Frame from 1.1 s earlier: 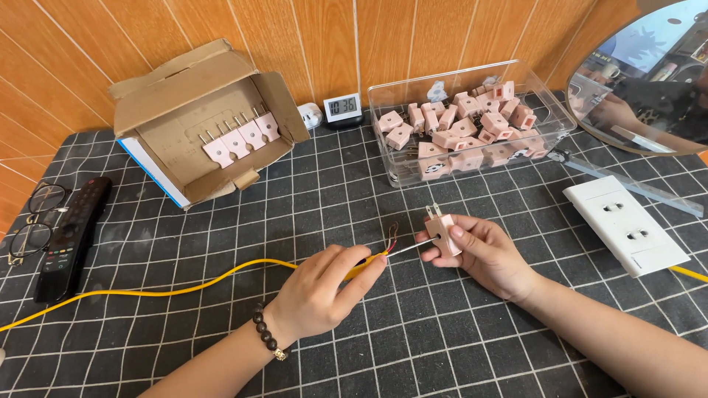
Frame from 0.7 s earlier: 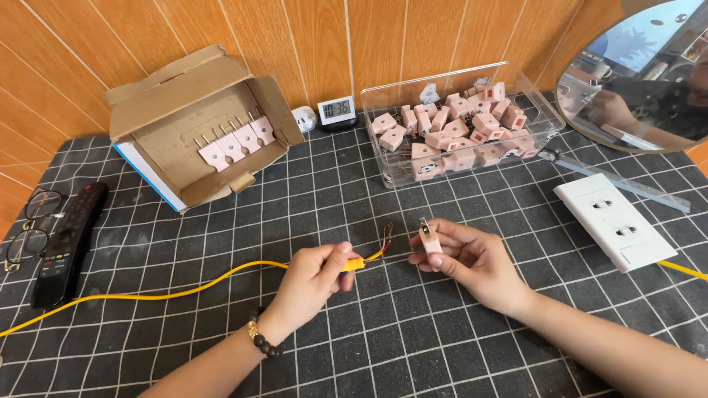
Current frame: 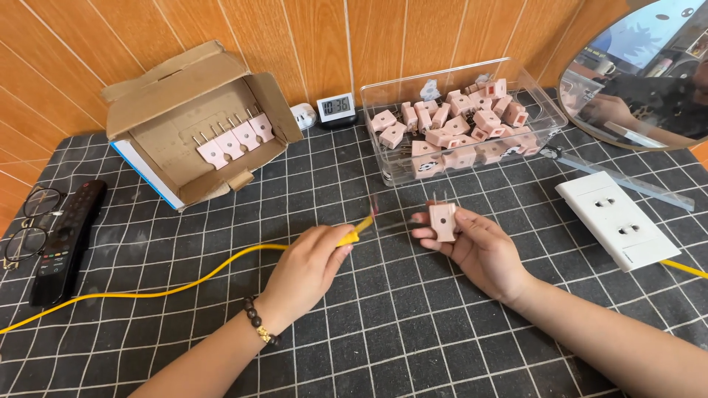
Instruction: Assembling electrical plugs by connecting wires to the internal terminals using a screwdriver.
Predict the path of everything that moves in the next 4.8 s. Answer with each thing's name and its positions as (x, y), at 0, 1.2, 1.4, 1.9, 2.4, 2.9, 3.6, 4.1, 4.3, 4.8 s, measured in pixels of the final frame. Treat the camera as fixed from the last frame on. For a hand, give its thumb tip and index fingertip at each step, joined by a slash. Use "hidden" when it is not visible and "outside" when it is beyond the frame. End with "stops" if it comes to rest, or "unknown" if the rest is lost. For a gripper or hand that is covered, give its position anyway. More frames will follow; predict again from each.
pink electrical plug: (442, 220) (446, 229) (441, 235) (455, 232) (447, 234) (449, 233) (439, 245) (445, 229) stops
yellow-handled screwdriver: (352, 237) (377, 272) (369, 271) (373, 264) (368, 258) (368, 259) (357, 264) (368, 258) (364, 265) (369, 262)
left hand: (349, 246)/(352, 227) (370, 274)/(384, 267) (364, 263)/(383, 284) (362, 272)/(383, 255) (364, 271)/(372, 259) (357, 268)/(371, 256) (343, 256)/(359, 244) (365, 273)/(370, 244) (348, 260)/(367, 253) (363, 267)/(369, 246)
right hand: (458, 214)/(426, 201) (449, 246)/(428, 221) (442, 253)/(426, 227) (454, 248)/(436, 229) (448, 249)/(431, 230) (448, 250)/(438, 225) (440, 263)/(431, 230) (446, 240)/(437, 220) (443, 247)/(433, 225) (441, 240)/(429, 231)

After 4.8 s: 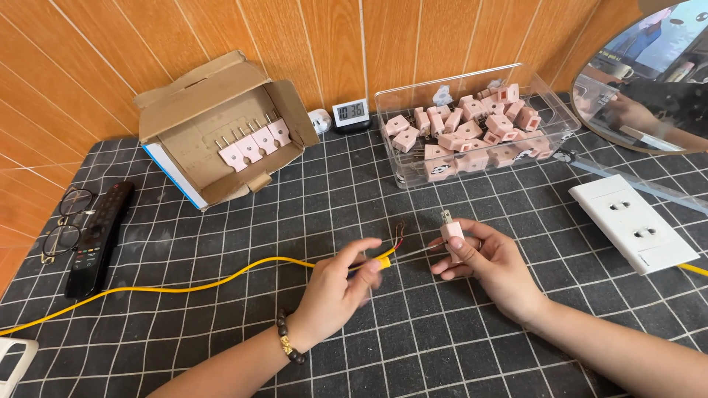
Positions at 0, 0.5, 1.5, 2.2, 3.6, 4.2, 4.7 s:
pink electrical plug: (452, 232) (451, 234) (447, 237) (450, 237) (458, 249) stops
left hand: (376, 267)/(382, 247) (374, 266)/(382, 242) (365, 257)/(379, 257) (377, 265)/(383, 253) (366, 254)/(376, 256) stops
right hand: (452, 241)/(441, 233) (451, 243)/(439, 233) (449, 245)/(436, 233) (450, 243)/(444, 233) (444, 262)/(427, 227) (452, 243)/(430, 240) (465, 230)/(443, 245)

